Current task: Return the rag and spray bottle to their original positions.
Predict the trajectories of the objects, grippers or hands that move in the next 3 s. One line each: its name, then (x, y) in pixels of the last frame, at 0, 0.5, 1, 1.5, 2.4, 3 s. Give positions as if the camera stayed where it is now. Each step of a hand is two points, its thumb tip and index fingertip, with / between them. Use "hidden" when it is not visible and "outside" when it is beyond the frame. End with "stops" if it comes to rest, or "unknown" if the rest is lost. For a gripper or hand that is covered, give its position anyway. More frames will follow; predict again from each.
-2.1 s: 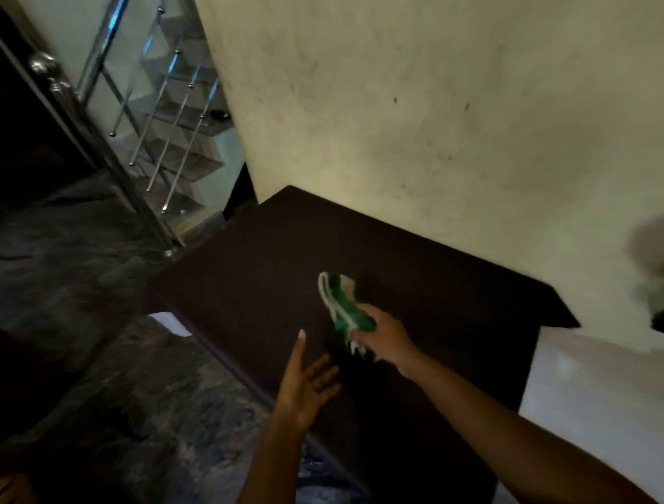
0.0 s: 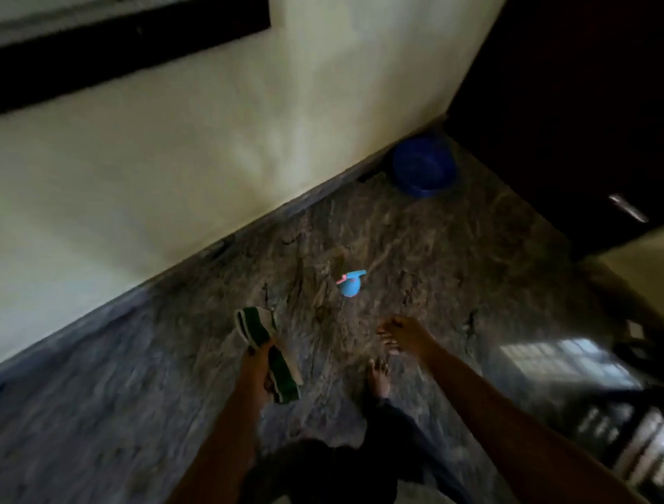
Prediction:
green and white striped rag: hidden (307, 323) (324, 298) (375, 242) (472, 163) (461, 169)
blue spray bottle with pink nozzle: (351, 284) (349, 274) (369, 274) (485, 219) (480, 128) (434, 153)
right hand: (386, 322)/(381, 333) (352, 278)/(347, 264) (376, 274)/(376, 272) (492, 223)/(490, 230) (482, 126)/(478, 128) (434, 153)/(432, 156)

